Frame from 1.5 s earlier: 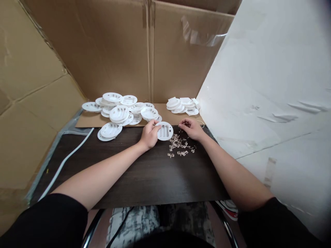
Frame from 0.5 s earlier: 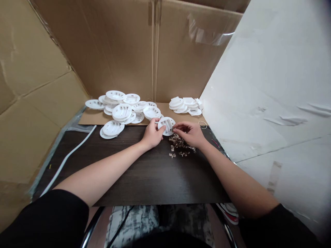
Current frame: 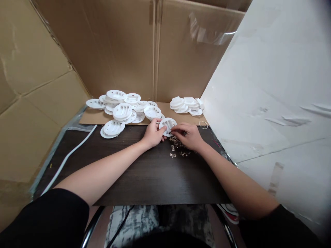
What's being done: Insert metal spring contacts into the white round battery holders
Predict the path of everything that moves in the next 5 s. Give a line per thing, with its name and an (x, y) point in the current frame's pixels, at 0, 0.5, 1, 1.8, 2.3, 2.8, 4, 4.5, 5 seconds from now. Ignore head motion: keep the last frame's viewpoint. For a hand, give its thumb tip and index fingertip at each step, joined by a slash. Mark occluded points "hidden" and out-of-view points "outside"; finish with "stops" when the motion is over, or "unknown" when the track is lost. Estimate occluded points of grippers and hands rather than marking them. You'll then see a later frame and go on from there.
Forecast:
right hand: (172, 131)/(171, 132) (174, 131)/(171, 132) (179, 124)/(178, 126) (181, 130)/(181, 131) (179, 136)/(179, 136) (180, 135)/(180, 136) (181, 129)/(178, 130) (181, 136)/(178, 137) (177, 142)/(175, 143)

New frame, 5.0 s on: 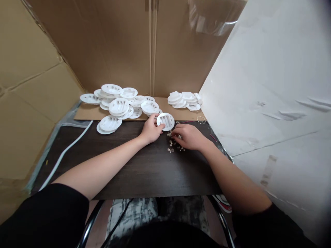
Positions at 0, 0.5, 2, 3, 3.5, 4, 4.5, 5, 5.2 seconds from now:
small metal spring contact: hidden hidden (193, 145) (172, 130) (169, 129) stops
left hand: (165, 126)/(162, 118) (164, 126)/(162, 119) (164, 125)/(162, 118) (173, 134)/(168, 121) (173, 131)/(166, 120) (170, 129)/(167, 120) stops
right hand: (175, 138)/(173, 139) (185, 141)/(183, 144) (198, 147)/(196, 146) (173, 132)/(172, 132) (171, 131)/(169, 132) stops

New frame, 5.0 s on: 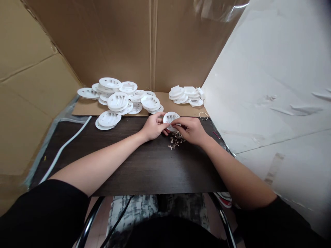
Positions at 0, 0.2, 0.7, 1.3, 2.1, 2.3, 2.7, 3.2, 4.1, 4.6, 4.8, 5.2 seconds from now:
left hand: (173, 125)/(169, 116) (173, 125)/(170, 116) (173, 125)/(170, 117) (175, 124)/(172, 124) (174, 123)/(171, 125) (173, 124)/(171, 125) (173, 122)/(171, 123) (173, 123)/(171, 124) (171, 120)/(172, 119) (171, 121)/(174, 120) (170, 126)/(174, 120) (170, 131)/(175, 120)

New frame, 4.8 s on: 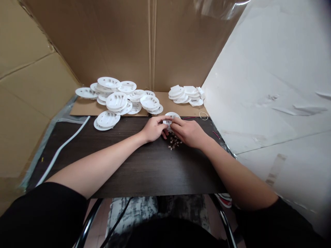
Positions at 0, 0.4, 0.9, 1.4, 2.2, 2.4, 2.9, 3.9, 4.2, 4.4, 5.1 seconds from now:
left hand: (170, 126)/(174, 120) (170, 132)/(175, 120) (170, 130)/(174, 120) (172, 129)/(174, 120) (173, 130)/(164, 117) (173, 130)/(168, 119) (173, 132)/(170, 123) (172, 130)/(173, 120) (171, 130)/(172, 120) (171, 130)/(172, 121) (173, 129)/(169, 124)
right hand: (174, 130)/(173, 132) (174, 130)/(170, 130) (179, 122)/(182, 113) (176, 121)/(178, 113) (178, 118)/(175, 116) (178, 119)/(175, 116) (177, 121)/(174, 118) stops

